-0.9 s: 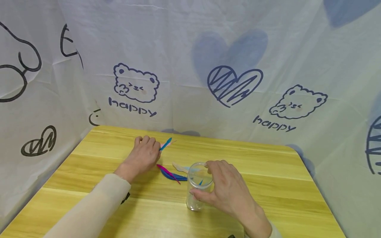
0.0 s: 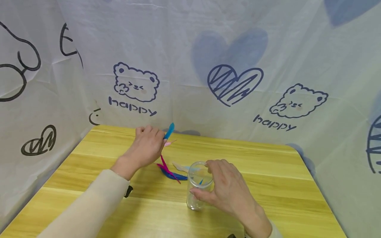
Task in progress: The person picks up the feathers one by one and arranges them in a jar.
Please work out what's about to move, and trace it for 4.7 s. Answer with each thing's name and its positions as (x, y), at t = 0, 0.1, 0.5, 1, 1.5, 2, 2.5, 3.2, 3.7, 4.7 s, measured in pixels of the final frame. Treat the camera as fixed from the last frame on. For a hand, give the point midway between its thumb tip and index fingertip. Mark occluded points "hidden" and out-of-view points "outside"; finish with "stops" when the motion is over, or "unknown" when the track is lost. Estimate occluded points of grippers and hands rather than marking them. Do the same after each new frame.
bright blue feather: (169, 132) (168, 132) (168, 132) (179, 130) (200, 136) (221, 155) (225, 154) (213, 161) (208, 162) (202, 180)
magenta feather: (163, 161) (161, 163) (146, 169) (146, 169) (146, 169) (146, 169) (146, 169) (146, 169) (146, 169) hidden
left hand: (163, 141) (162, 140) (162, 139) (171, 138) (187, 141) (204, 156) (208, 156) (200, 164) (199, 164) (194, 160)

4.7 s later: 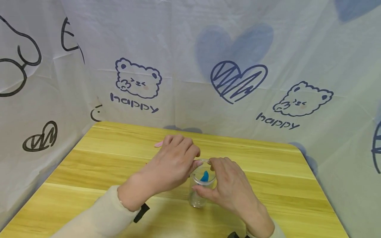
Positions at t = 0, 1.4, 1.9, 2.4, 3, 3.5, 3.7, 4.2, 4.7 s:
magenta feather: hidden (154, 181) (157, 172) (138, 154) (147, 160) (147, 162) (148, 162) stops
left hand: (196, 157) (153, 169) (150, 166) (138, 157) (141, 162) (141, 163) (143, 161) stops

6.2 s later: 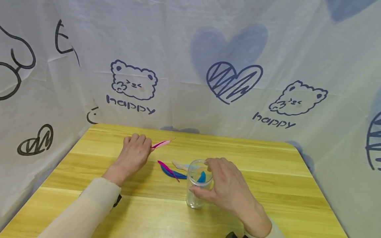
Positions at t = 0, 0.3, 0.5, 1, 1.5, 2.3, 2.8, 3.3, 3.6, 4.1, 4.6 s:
magenta feather: (158, 145) (165, 137) (170, 136) (181, 137) (198, 139) (220, 156) (209, 161) (207, 162) (207, 162) (196, 183) (196, 183)
left hand: (151, 147) (158, 142) (163, 141) (174, 140) (190, 142) (207, 160) (199, 163) (196, 164) (197, 164) (197, 163) (175, 143)

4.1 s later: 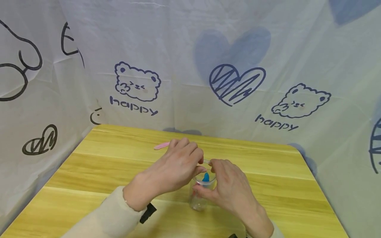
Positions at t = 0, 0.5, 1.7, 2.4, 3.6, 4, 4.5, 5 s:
light pink feather: (163, 145) hidden (169, 143) (163, 144) (136, 148) (148, 146) (152, 154) (153, 156)
left hand: (199, 165) (178, 145) (171, 148) (163, 151) (158, 154) (151, 161) (143, 151) (147, 152)

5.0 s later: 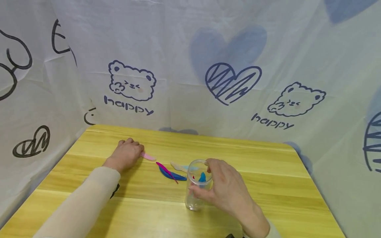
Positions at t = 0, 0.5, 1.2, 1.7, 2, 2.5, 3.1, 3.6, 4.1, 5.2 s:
light pink feather: (148, 157) (149, 153) (154, 142) (166, 133) (174, 132) (184, 129) (210, 143) (217, 157) (213, 163) (197, 184)
left hand: (143, 152) (142, 151) (150, 142) (159, 137) (165, 136) (175, 134) (201, 146) (206, 159) (201, 164) (200, 165)

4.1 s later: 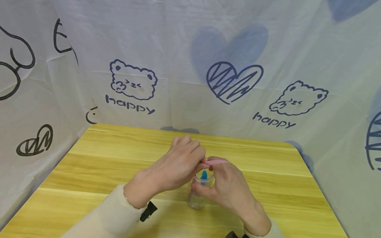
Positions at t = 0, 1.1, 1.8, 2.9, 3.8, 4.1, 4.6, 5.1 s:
light pink feather: (214, 162) (199, 183) stops
magenta feather: (166, 168) (166, 168) (166, 168) (166, 168) (164, 167) (154, 164) (149, 163) (149, 161)
dark blue feather: (174, 176) (174, 176) (174, 176) (174, 176) (178, 177) (163, 175) (149, 176) (149, 177)
left hand: (202, 163) (201, 164) (199, 159) (171, 154) (173, 177) (159, 171) (147, 167) (150, 166)

